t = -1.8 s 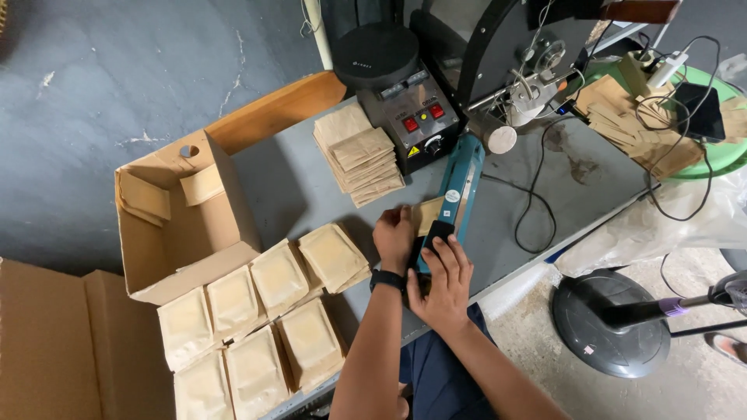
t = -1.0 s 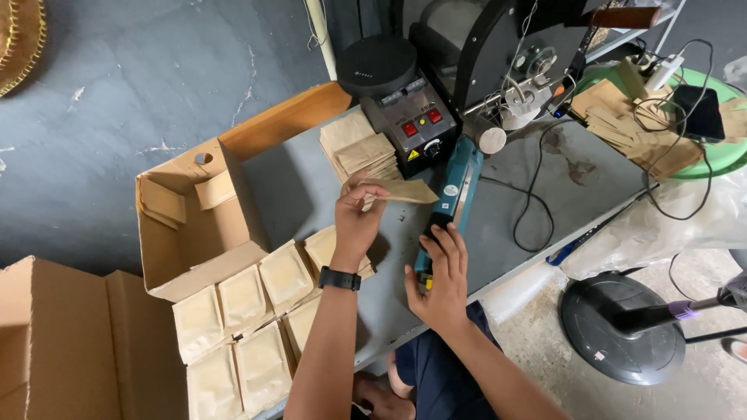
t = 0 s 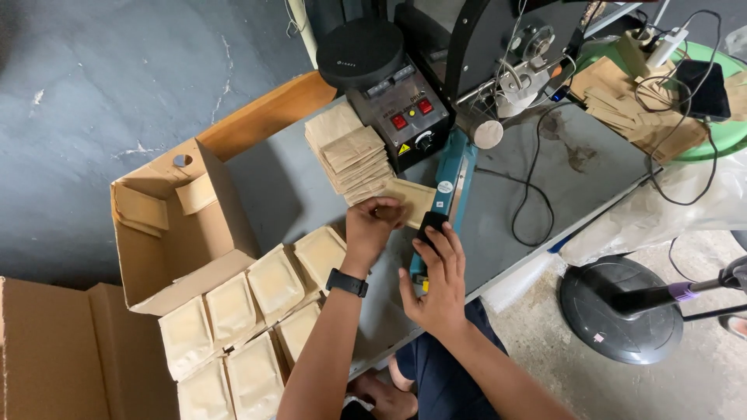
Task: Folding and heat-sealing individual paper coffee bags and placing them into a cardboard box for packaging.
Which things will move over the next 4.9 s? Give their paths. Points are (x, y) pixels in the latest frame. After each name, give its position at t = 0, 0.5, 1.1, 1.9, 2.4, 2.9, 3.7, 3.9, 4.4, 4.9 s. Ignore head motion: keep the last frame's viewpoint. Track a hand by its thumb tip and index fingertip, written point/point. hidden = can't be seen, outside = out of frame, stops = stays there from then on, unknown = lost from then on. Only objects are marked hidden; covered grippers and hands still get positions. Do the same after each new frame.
tan paper coffee bag: (410, 203) (410, 204) (410, 205) (420, 212) stops
left hand: (404, 209)/(400, 202) (398, 210)/(401, 204) (398, 212)/(403, 203) (399, 194)/(391, 202) (406, 191)/(394, 208) (410, 193)/(392, 206) stops

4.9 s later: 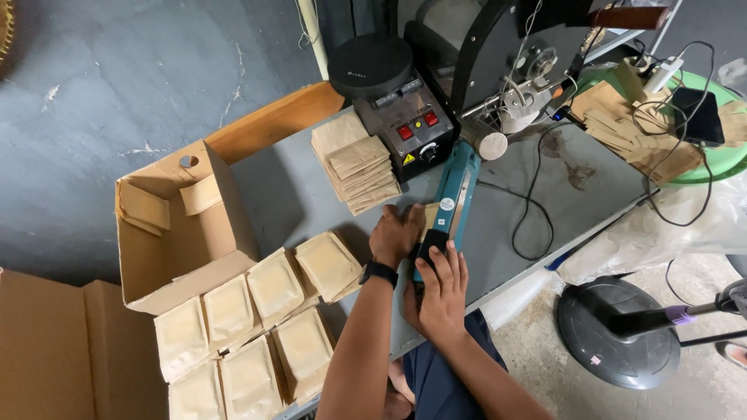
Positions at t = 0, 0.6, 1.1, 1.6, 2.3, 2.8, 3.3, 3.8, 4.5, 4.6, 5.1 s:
tan paper coffee bag: (427, 217) (427, 219) (423, 220) (352, 236) (338, 301) (387, 323) (407, 333) (408, 344) (406, 336) (405, 334) (371, 342)
left hand: (420, 203)/(398, 213) (421, 206)/(399, 213) (422, 215)/(399, 211) (342, 240)/(330, 244) (298, 333)/(282, 321) (282, 319)/(287, 325) (327, 340)/(303, 337) (327, 335)/(308, 333) (321, 339)/(307, 341) (322, 340)/(308, 342) (329, 343)/(324, 340)
right hand: (408, 277)/(418, 257) (415, 276)/(423, 254) (411, 299)/(422, 261) (407, 300)/(429, 255) (332, 305)/(339, 292) (366, 293)/(357, 299) (380, 298)/(372, 302) (380, 298)/(372, 303) (380, 300)/(373, 307) (380, 301)/(374, 308) (350, 308)/(355, 323)

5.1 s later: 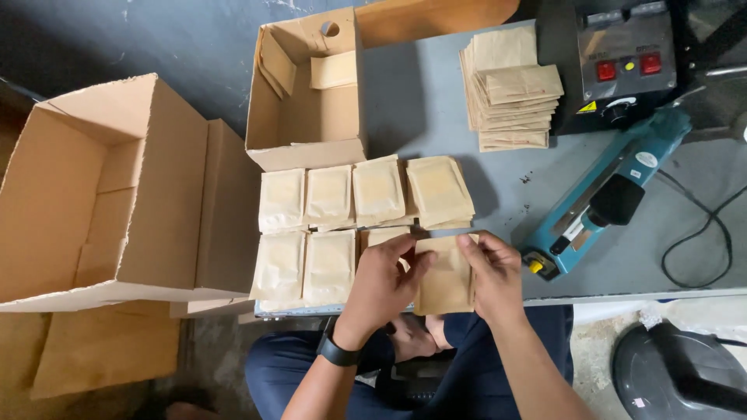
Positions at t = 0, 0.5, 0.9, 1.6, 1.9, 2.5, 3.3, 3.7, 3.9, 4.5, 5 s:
tan paper coffee bag: (446, 274) (408, 256) (394, 260) (387, 259) (386, 258) (386, 249) stops
tan paper coffee bag: (279, 62) (279, 62) (279, 62) (279, 62) (279, 62) (278, 52) (264, 18) (297, 91) (358, 169) (465, 257) (492, 254)
left hand: (431, 257)/(424, 251) (379, 251)/(386, 250) (379, 292)/(387, 287) (380, 291)/(387, 280) (387, 288)/(389, 277) (269, 58)/(263, 55) outside/(233, 8) (250, 42)/(256, 47) (325, 122)/(330, 122) (432, 234)/(430, 222) (413, 256)/(384, 237)
right hand: (458, 233)/(456, 249) (439, 234)/(414, 232) (414, 252)/(410, 243) (406, 251)/(412, 249) (413, 252)/(415, 248) (429, 260)/(436, 256) (435, 257)/(441, 255) (440, 233)/(444, 242) (447, 240)/(446, 243) (496, 263)/(485, 276) (527, 257)/(514, 262)

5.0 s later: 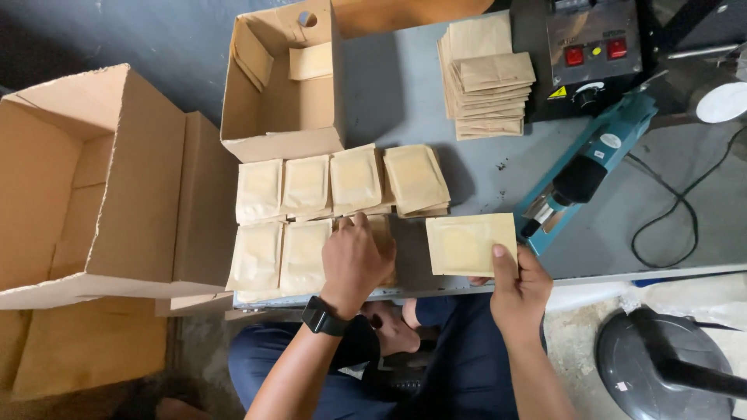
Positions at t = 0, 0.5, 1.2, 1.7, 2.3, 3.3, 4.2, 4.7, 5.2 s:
tan paper coffee bag: (472, 245) (471, 232) (491, 200) (536, 153) (544, 153) (539, 169) stops
teal heat sealer: (586, 170) (586, 170) (586, 170) (578, 167) (565, 178) stops
left hand: (393, 249)/(364, 231) (390, 246)/(368, 236) (463, 182)/(453, 180) (527, 142)/(515, 141) (531, 139)/(526, 143) (514, 138)/(510, 165) (512, 147)/(512, 163) stops
right hand: (501, 245)/(489, 251) (501, 235)/(489, 236) (519, 237)/(506, 231) (535, 197)/(588, 173) (522, 210)/(551, 196) (503, 218)/(538, 206) (509, 221)/(538, 209) stops

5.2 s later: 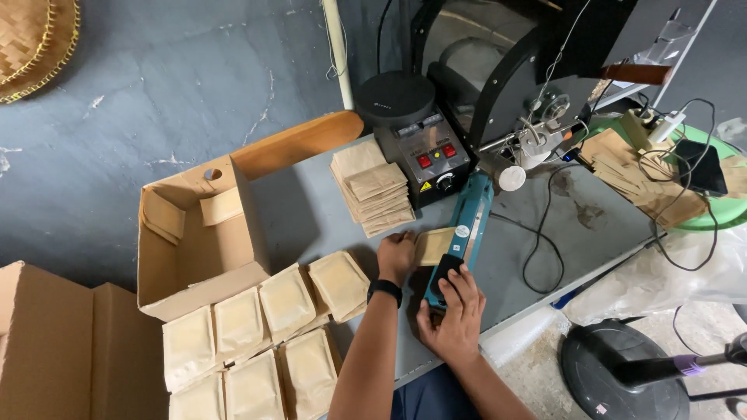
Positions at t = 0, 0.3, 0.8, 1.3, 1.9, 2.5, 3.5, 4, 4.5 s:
tan paper coffee bag: (435, 246) (436, 249) (436, 245) (437, 247) (438, 247) (438, 247) (415, 239) (426, 240) (432, 232)
left hand: (410, 231)/(415, 243) (410, 235)/(414, 248) (410, 237)/(414, 246) (409, 238)/(413, 244) (411, 238)/(415, 246) (419, 239)/(419, 246) (409, 239)/(408, 230) (416, 251)/(418, 233) (430, 250)/(426, 228)
right hand: (426, 300)/(441, 282) (425, 300)/(441, 282) (423, 301)/(440, 283) (423, 300)/(440, 282) (425, 299)/(442, 281) (426, 299)/(443, 280) (426, 279)/(448, 253) unknown

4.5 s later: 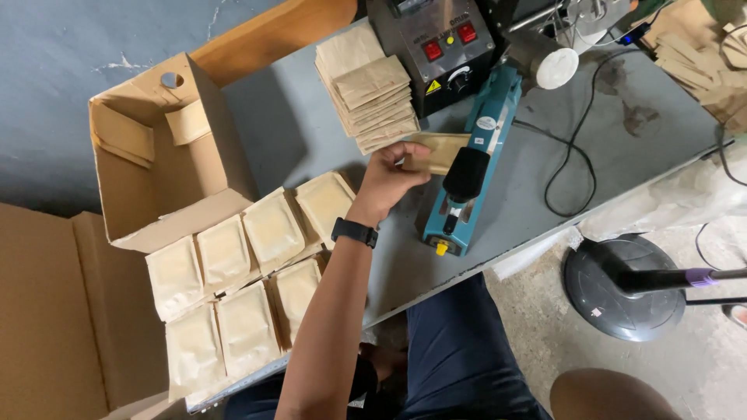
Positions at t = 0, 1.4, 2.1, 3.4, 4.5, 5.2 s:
left hand: (433, 176)/(429, 148) (424, 154)/(423, 143) (425, 155)/(425, 144) (420, 154)/(423, 158) (418, 159)/(413, 162) (418, 160)/(414, 162)
right hand: outside/(575, 377) (420, 241)/(434, 212) (420, 241)/(432, 214) (421, 240)/(428, 222) stops

